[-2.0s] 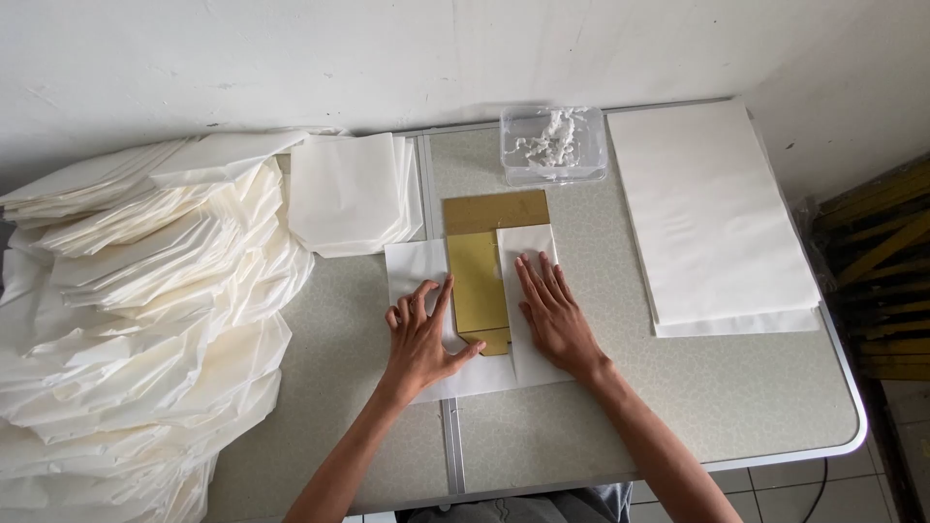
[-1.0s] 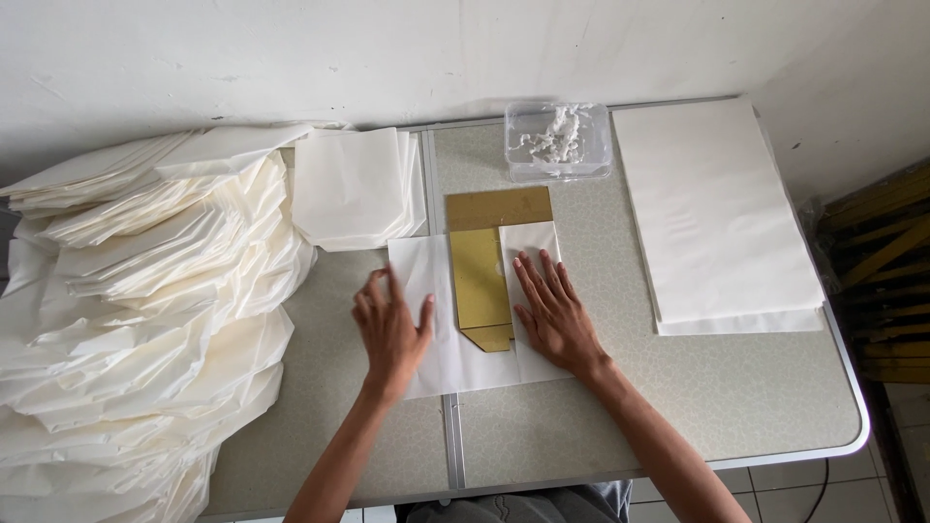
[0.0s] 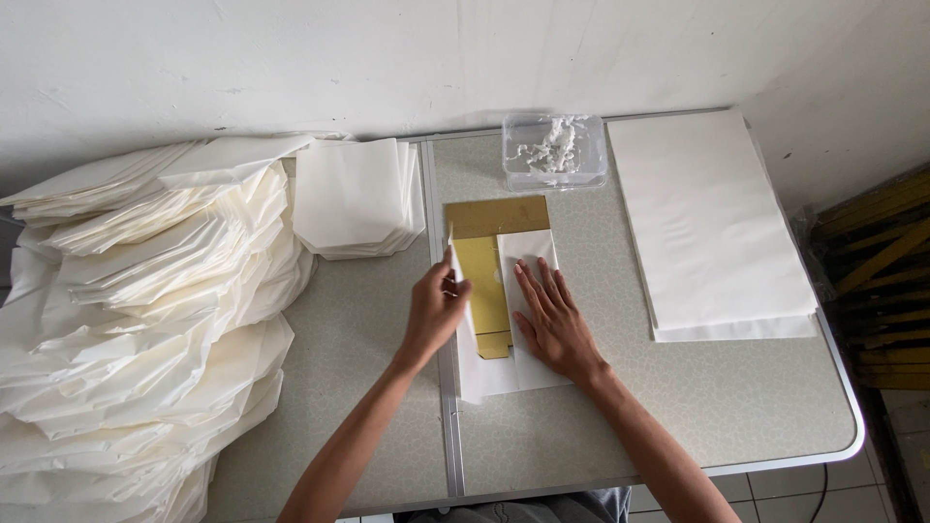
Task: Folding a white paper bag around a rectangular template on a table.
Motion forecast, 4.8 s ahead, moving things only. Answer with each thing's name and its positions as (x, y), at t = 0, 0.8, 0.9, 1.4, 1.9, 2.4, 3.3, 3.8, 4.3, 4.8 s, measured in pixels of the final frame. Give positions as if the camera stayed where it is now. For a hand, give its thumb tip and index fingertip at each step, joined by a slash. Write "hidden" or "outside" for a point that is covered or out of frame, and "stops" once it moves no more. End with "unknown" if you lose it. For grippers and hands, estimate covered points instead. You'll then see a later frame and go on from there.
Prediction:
left hand: (466, 287)/(450, 258) (509, 287)/(492, 246) (513, 283)/(495, 242) (478, 246)/(476, 235) (482, 237)/(476, 234) (484, 240)/(479, 239) (466, 288)/(459, 254) (523, 311)/(494, 264) (475, 375)/(491, 336) (490, 381)/(509, 345)
right hand: (515, 313)/(515, 266) (524, 314)/(520, 266) (523, 314)/(521, 266) (522, 308)/(523, 262) (527, 306)/(523, 262) (527, 305)/(523, 263) (549, 296)/(553, 250) (525, 306)/(537, 258) (527, 308)/(544, 256) (528, 310)/(533, 263)

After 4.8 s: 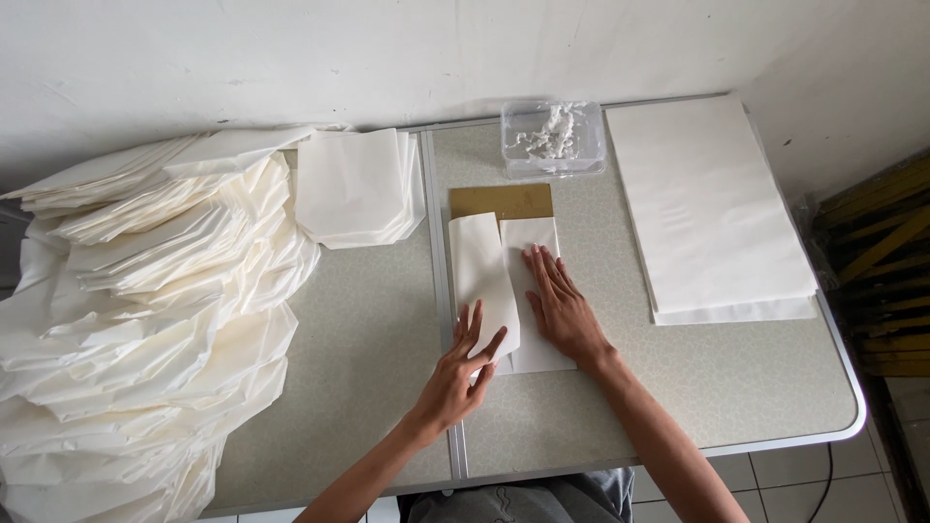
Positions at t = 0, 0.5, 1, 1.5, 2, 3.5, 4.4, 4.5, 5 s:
left hand: (491, 364)/(509, 329) (460, 318)/(469, 283) (480, 249)/(469, 217) (494, 251)/(475, 219) (517, 244)/(491, 218) (501, 219)/(479, 219) stops
right hand: (527, 294)/(531, 247) (533, 291)/(547, 237) (519, 261)/(520, 216) (517, 261)/(520, 217) (514, 265)/(529, 216) (508, 339)/(522, 272) (488, 242)/(518, 177) (490, 249)/(522, 180) (496, 317)/(522, 229)

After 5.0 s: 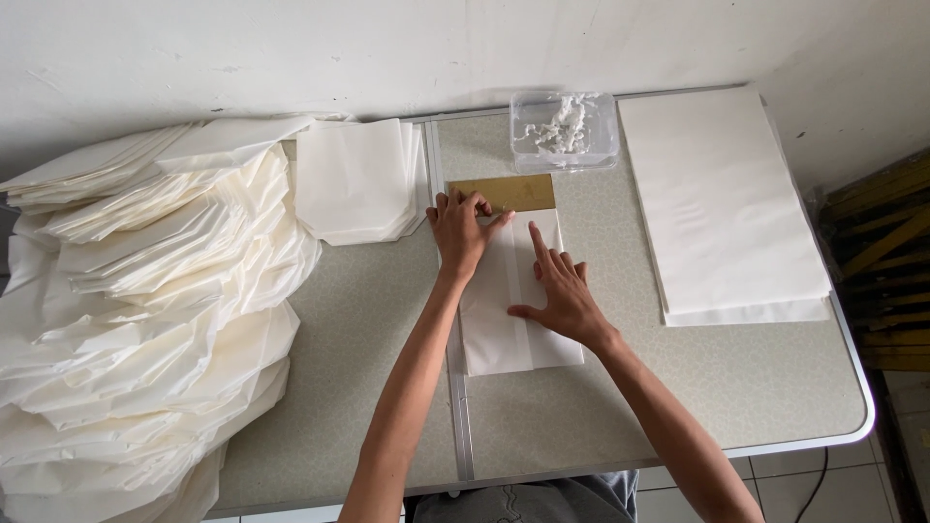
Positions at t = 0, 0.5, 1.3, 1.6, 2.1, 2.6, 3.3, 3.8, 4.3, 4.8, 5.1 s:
left hand: (511, 214)/(486, 215) (511, 218)/(485, 215) (512, 219)/(483, 216) (514, 221)/(482, 216) (513, 220)/(483, 216) (491, 279)/(497, 276) (468, 320)/(472, 316) (506, 376)/(474, 318) (505, 362)/(470, 329) (497, 316)/(470, 319) (497, 306)/(472, 315)
right hand: (505, 318)/(532, 228) (517, 375)/(531, 272) (514, 370)/(519, 267) (456, 327)/(486, 239) (461, 387)/(479, 280) (545, 287)/(541, 238) (584, 307)/(558, 259) (586, 308)/(559, 264) (541, 358)/(522, 292) (546, 322)/(511, 248) (546, 301)/(520, 227)

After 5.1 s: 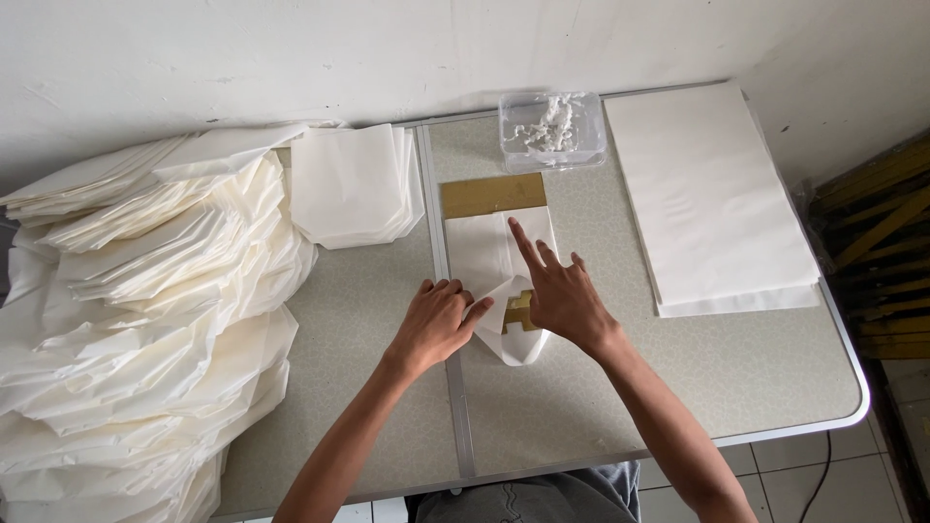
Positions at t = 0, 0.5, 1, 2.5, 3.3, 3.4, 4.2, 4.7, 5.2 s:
left hand: (492, 301)/(468, 312) (518, 285)/(523, 271) (514, 272)/(518, 271) (468, 321)/(474, 301) (485, 299)/(478, 245) (492, 292)/(481, 235) (506, 265)/(482, 224) (507, 261)/(504, 235) (517, 269)/(512, 266)
right hand: (540, 295)/(512, 223) (529, 301)/(531, 224) (529, 318)/(552, 217) (556, 308)/(552, 256) (542, 294)/(550, 238) (535, 287)/(550, 231) (527, 251)/(548, 202) (532, 284)/(537, 230) (559, 310)/(554, 224)

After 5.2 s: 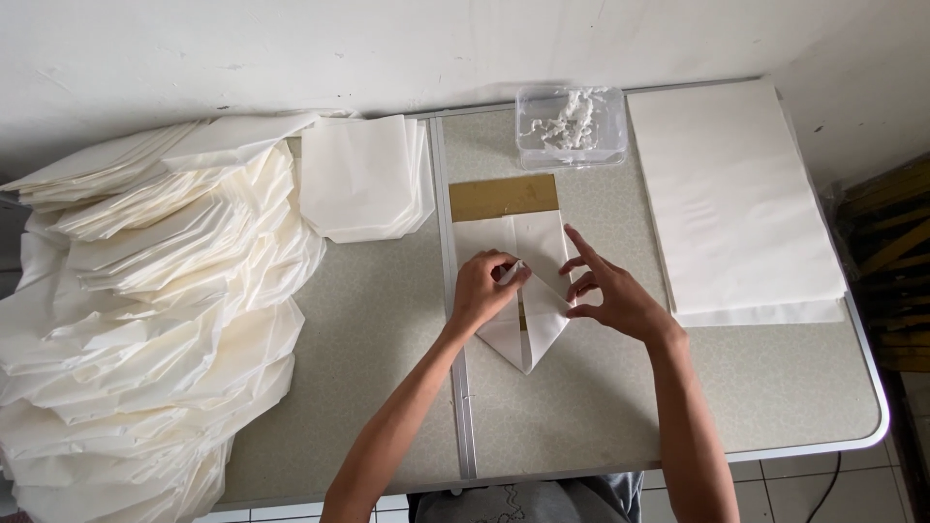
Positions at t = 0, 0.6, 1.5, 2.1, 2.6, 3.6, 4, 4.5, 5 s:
left hand: (527, 272)/(523, 268) (531, 280)/(527, 273) (458, 304)/(464, 298) (463, 317)/(466, 306) (506, 270)/(501, 263) (505, 271)/(506, 266) (505, 271)/(505, 266) (500, 267)/(509, 263) (503, 264)/(511, 259)
right hand: (569, 318)/(568, 228) (582, 317)/(573, 233) (558, 313)/(540, 250) (539, 307)/(531, 250) (525, 286)/(522, 253) (524, 283)/(518, 255) (524, 281)/(515, 258) (526, 285)/(523, 249) (528, 287)/(525, 250)

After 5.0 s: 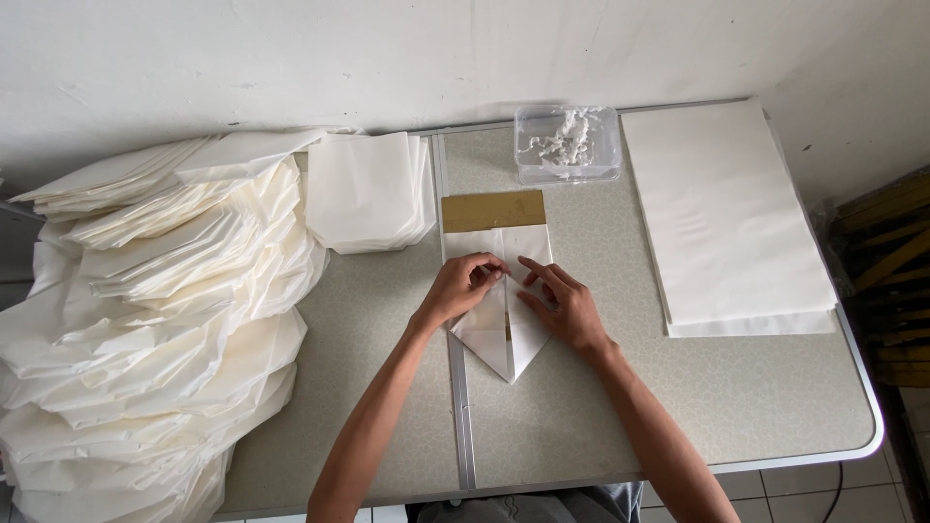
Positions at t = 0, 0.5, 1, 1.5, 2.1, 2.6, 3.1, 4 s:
left hand: (501, 275)/(508, 270) (500, 270)/(509, 266) (504, 270)/(513, 261) (512, 275)/(520, 250) (507, 274)/(515, 238) (509, 269)/(513, 237) (508, 266)/(512, 228) (509, 273)/(507, 225)

